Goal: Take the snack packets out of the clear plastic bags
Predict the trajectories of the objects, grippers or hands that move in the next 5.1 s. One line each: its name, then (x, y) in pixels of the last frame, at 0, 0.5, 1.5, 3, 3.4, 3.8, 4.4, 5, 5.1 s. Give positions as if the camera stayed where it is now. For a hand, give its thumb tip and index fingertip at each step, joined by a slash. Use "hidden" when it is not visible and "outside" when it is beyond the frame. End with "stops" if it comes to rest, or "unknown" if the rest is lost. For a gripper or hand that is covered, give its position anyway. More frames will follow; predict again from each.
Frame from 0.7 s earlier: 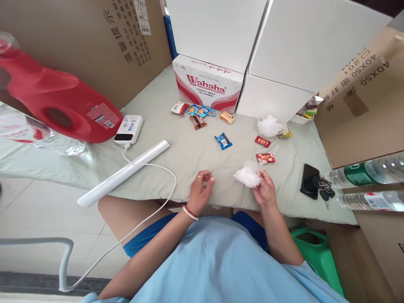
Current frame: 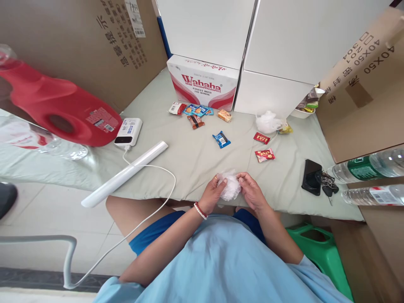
clear plastic sheet: (230, 186) (226, 181) (190, 201) (217, 186) (216, 186) (221, 183) (224, 187) (217, 185) (216, 184)
left hand: (229, 180)/(229, 178) (221, 177)/(221, 176) (190, 195)/(187, 194) (198, 182)/(196, 187) (201, 184)/(199, 188) (191, 184)/(190, 188) (202, 186)/(199, 187) (204, 176)/(205, 182) (207, 175)/(205, 181)
right hand: (239, 179)/(237, 178) (236, 189)/(235, 185) (277, 110)/(280, 112) (239, 183)/(241, 184) (227, 182)/(229, 176) (242, 176)/(244, 175) (234, 174)/(232, 169) (221, 173)/(215, 175) (220, 173)/(215, 173)

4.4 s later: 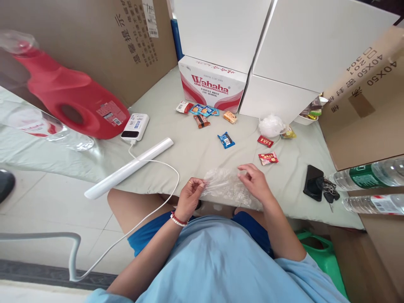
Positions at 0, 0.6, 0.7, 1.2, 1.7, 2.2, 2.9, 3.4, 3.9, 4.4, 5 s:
clear plastic sheet: (227, 187) (220, 185) (219, 184) (219, 168) (221, 170) (229, 177) (223, 179) (227, 176) (218, 177) stops
left hand: (207, 183)/(203, 185) (209, 174)/(209, 180) (212, 174)/(209, 179) (198, 157)/(197, 164) (188, 161)/(184, 155) (224, 163)/(225, 154) (212, 165)/(211, 155) (210, 164)/(212, 155) (202, 160)/(205, 158) (213, 153)/(215, 147) (208, 160)/(208, 149)
right hand: (238, 174)/(236, 169) (225, 173)/(219, 174) (224, 172)/(219, 173) (239, 180)/(233, 178) (244, 196)/(236, 197) (254, 199)/(246, 200) (233, 158)/(234, 159) (249, 156)/(247, 154) (233, 180)/(229, 172) (233, 181)/(229, 174) (246, 157)/(243, 156)

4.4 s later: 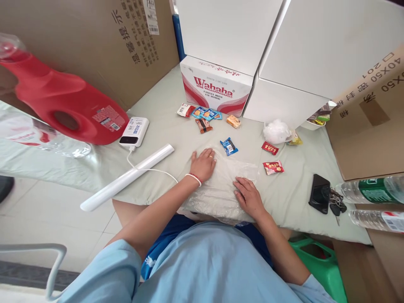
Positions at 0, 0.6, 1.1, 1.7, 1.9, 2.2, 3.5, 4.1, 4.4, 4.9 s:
red and white snack packet: (186, 110) (186, 110) (181, 111) (220, 143) (218, 165) (218, 172) (211, 171) (211, 171) (211, 171) hidden
light blue snack packet: (217, 115) (217, 115) (217, 115) (217, 115) (217, 115) (217, 115) hidden (226, 175) (221, 175) (218, 177)
left hand: (216, 161)/(217, 154) (211, 169)/(211, 156) stops
right hand: (237, 192)/(232, 184) (250, 166)/(247, 165) (183, 121)/(181, 107) (228, 147)/(222, 140) (232, 169)/(222, 165) (223, 180)/(221, 166) (206, 113)/(206, 113) (229, 172)/(230, 171) (221, 182)/(220, 166) (220, 186)/(215, 170)

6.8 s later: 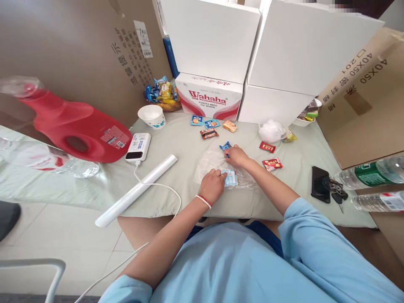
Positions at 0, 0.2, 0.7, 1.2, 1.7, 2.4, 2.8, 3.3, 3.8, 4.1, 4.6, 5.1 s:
clear plastic sheet: (227, 170) (227, 170) (227, 180) (225, 179) (237, 180) (220, 174) (219, 176) (231, 183) (254, 169) (254, 169) (239, 181) (239, 181)
red and white snack packet: hidden hidden hidden hidden hidden hidden hidden (231, 181) (254, 167) (253, 168) (239, 180) (239, 180)
light blue snack packet: (229, 178) (229, 178) (220, 179) (219, 179) (229, 176) (218, 174) (217, 175) (235, 192) (256, 176) (256, 176) hidden hidden
white paper cup: (152, 117) (152, 117) (152, 117) (152, 117) (152, 117) (152, 117) (152, 117) (152, 117) (152, 116) (176, 117) (248, 159) (259, 169)
crumpled white plastic ball: hidden hidden hidden hidden hidden hidden hidden hidden hidden hidden (246, 160) (256, 169)
left hand: (223, 179)/(227, 178) (222, 180)/(226, 178) (207, 175)/(210, 174) (209, 178)/(206, 177) (227, 182)/(231, 179) (225, 190)/(229, 188) (218, 180)/(217, 176) (236, 204)/(243, 197) (167, 124)/(161, 117) (178, 127)/(178, 126) (243, 171)/(244, 175) (255, 187)/(257, 188)
right hand: (226, 160)/(225, 157) (226, 159)/(227, 159) (227, 186)/(219, 184) (229, 188)/(218, 188) (242, 174)/(236, 171) (226, 171)/(223, 172) (223, 174)/(220, 173) (235, 181)/(234, 179) (260, 168)/(260, 164) (258, 167)/(258, 165) (254, 175)/(249, 175) (262, 172)/(255, 166)

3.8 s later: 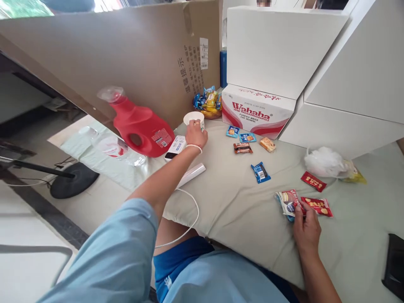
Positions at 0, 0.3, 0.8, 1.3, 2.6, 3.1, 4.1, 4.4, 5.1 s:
clear plastic sheet: (288, 204) (288, 204) (266, 213) stops
red and white snack packet: (288, 202) (287, 202) (266, 212) stops
light blue snack packet: (290, 216) (289, 217) hidden hidden hidden hidden hidden (267, 226) (267, 226)
white paper cup: (194, 122) (215, 126) (286, 194) (300, 214) (306, 232) (308, 241) outside outside outside
crumpled white plastic ball: hidden hidden (284, 194) (296, 211) (380, 154) (314, 158) (327, 155) stops
left hand: (205, 132)/(201, 124) (214, 136)/(214, 135) (275, 207)/(275, 211) (288, 235)/(290, 237) (288, 240)/(290, 245) (291, 250)/(294, 258) (287, 228)/(297, 218) (262, 216)/(269, 201) (258, 215)/(269, 202)
right hand: (298, 208)/(299, 201) (296, 207)/(295, 201) (290, 218)/(282, 214) (302, 218)/(292, 205) (379, 165)/(388, 149) (314, 165)/(310, 155) outside/(395, 243) outside (368, 155)/(361, 153)

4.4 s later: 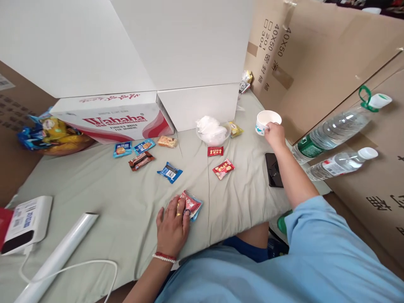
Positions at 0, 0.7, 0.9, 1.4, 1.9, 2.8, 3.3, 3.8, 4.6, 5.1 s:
dark snack in clear plastic: hidden hidden (240, 118) (251, 168) (244, 196) (240, 190) (241, 189) (241, 199) (243, 195) (242, 195)
orange bowl of snacks: (56, 136) (56, 136) (56, 136) (56, 136) (56, 136) (56, 136) (56, 136) (56, 136) (54, 139) (90, 172)
left hand: (186, 212)/(185, 195) (184, 213)/(184, 196) (185, 212)/(185, 196) (182, 212)/(175, 198) (231, 215)/(251, 200) (240, 195)/(234, 182) (242, 193)/(233, 181) (215, 181)/(215, 177) (86, 151)/(76, 149) (104, 189)/(106, 189)
right hand: (267, 131)/(266, 128) (241, 111)/(239, 111) (248, 124)/(244, 122) (256, 184)/(246, 183) (241, 222)/(235, 220) (246, 187)/(245, 182) (244, 185)/(240, 184) (235, 211)/(237, 196) (240, 210)/(239, 197) (239, 206)/(239, 194)

